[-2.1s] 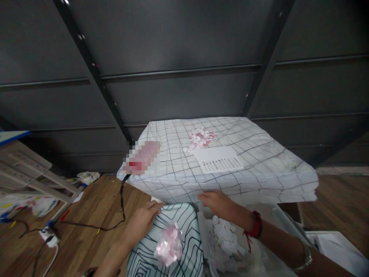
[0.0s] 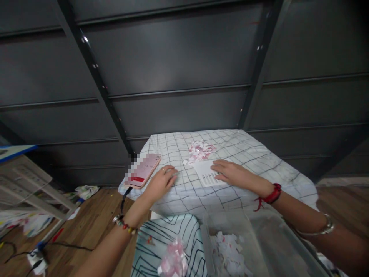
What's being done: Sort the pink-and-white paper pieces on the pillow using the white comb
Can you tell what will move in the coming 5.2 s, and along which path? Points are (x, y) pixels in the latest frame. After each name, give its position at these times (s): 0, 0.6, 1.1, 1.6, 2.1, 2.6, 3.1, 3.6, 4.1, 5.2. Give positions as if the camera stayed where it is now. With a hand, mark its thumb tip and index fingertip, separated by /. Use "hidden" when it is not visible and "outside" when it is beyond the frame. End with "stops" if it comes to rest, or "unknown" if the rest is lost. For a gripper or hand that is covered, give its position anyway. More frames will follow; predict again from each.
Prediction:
white plastic comb: (211, 172) (216, 172) (218, 156) (221, 158) (223, 158) (224, 160) (228, 160) (229, 158) (230, 158) (228, 155)
left hand: (175, 177)/(178, 173) (176, 170)/(177, 164) (175, 169)/(177, 164) stops
right hand: (216, 174)/(212, 169) (220, 188)/(213, 178) (226, 154)/(217, 154) (238, 153)/(221, 150) (239, 153)/(223, 150) (240, 155)/(224, 152) (245, 154)/(228, 151) (245, 154)/(227, 151) (247, 153)/(229, 150) (243, 152)/(226, 148)

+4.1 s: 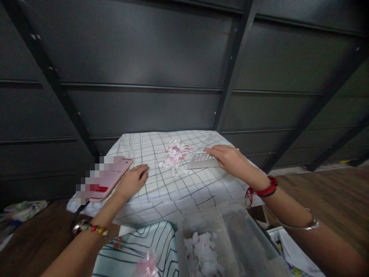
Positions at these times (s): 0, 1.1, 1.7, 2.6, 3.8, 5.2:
white plastic comb: (205, 160) (202, 157) (202, 159) (201, 158) (199, 161) (212, 181)
left hand: (147, 172)/(150, 168) (147, 172)/(150, 169) (147, 172)/(150, 169) (147, 172)/(150, 168) (147, 172)/(150, 168) (163, 190)/(162, 173)
right hand: (219, 155)/(204, 152) (216, 153)/(200, 150) (217, 156)/(203, 154) (216, 154)/(202, 152) (217, 157)/(201, 155) (233, 172)/(212, 172)

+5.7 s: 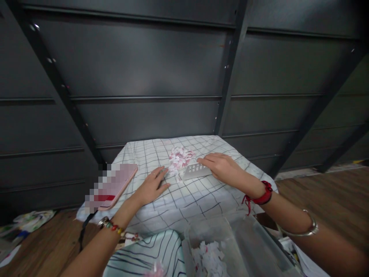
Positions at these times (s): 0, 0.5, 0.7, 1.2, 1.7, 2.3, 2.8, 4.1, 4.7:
white plastic comb: (198, 170) (198, 176) (197, 176) (181, 200) (208, 162) (203, 164) (201, 165) (205, 168) (193, 186)
left hand: (169, 183)/(168, 170) (167, 182)/(167, 172) (166, 182)/(166, 172) (160, 191)/(159, 175) (160, 189)/(160, 175) (161, 190)/(161, 176) (162, 190)/(161, 176) stops
right hand: (211, 163)/(196, 162) (214, 169)/(199, 169) (214, 171)/(200, 171) (201, 193)/(186, 195) (222, 159)/(211, 155) (215, 160)/(204, 157) (216, 161)/(203, 158) (220, 164)/(207, 162) (211, 183)/(199, 180)

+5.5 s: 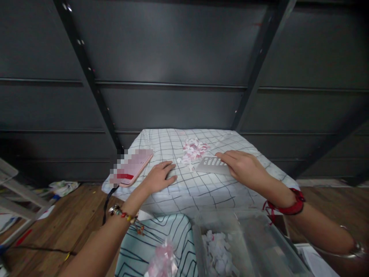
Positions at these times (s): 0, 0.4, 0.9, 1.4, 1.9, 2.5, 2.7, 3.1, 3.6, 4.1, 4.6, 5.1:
white plastic comb: (213, 165) (213, 164) (218, 168) (222, 172) (227, 173) (231, 173) (233, 183) (220, 161) (215, 161) (221, 161) (228, 166) (235, 176)
left hand: (176, 177)/(175, 166) (176, 177)/(175, 167) (176, 177)/(175, 166) (176, 176)/(176, 167) (176, 177)/(176, 167) (175, 176)/(176, 167) (175, 176)/(176, 167) (175, 176)/(175, 166) (175, 176)/(175, 166) (176, 176)/(175, 166) (179, 175)/(183, 169) (194, 183)/(194, 162)
right hand: (231, 160)/(216, 157) (231, 162)/(216, 159) (235, 163)/(221, 160) (242, 168)/(226, 166) (246, 166)/(229, 165) (244, 162)/(232, 162) (244, 167)/(231, 169) (235, 155)/(222, 153) (231, 155)/(217, 152) (237, 156)/(224, 154) (245, 158)/(227, 155) (248, 165)/(232, 165)

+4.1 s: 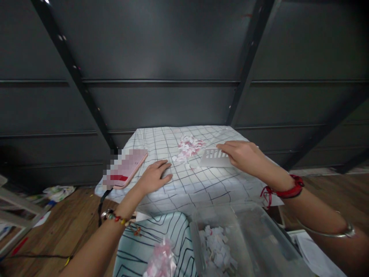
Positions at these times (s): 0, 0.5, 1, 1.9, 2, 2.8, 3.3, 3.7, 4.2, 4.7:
white plastic comb: (215, 157) (222, 162) (229, 171) (204, 155) (201, 157) (201, 166) (217, 170) (235, 180) (210, 151) (208, 156)
left hand: (171, 175)/(171, 165) (174, 174)/(179, 167) (189, 181)/(189, 160) (185, 173)/(181, 156) (184, 173)/(181, 156) (178, 172)/(181, 155) (191, 181)/(188, 159) (191, 180)/(189, 158) (174, 168)/(171, 156) (174, 171)/(169, 161)
right hand: (231, 151)/(219, 150) (239, 154)/(221, 151) (242, 160)/(226, 161) (219, 150)/(205, 148) (217, 152)/(203, 150) (219, 159)/(202, 157) (230, 161)/(214, 159) (247, 170)/(231, 169) (221, 146)/(211, 143) (220, 150)/(210, 148)

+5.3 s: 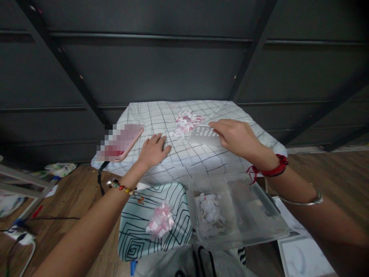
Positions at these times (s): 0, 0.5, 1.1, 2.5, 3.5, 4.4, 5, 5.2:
white plastic comb: (205, 135) (202, 131) (199, 133) (187, 145) (191, 134) (189, 137) (182, 161) (186, 147)
left hand: (170, 146)/(166, 138) (170, 146)/(166, 138) (170, 146)/(166, 138) (159, 154)/(159, 145) (168, 143)/(166, 135) (167, 142)/(166, 136) (162, 149)/(162, 141) (162, 148)/(163, 141)
right hand: (220, 131)/(207, 129) (217, 127)/(205, 125) (215, 128)/(201, 126) (204, 139)/(193, 137) (208, 129)/(195, 126) (205, 131)/(192, 128) (204, 151)/(190, 154) (203, 138)/(190, 138)

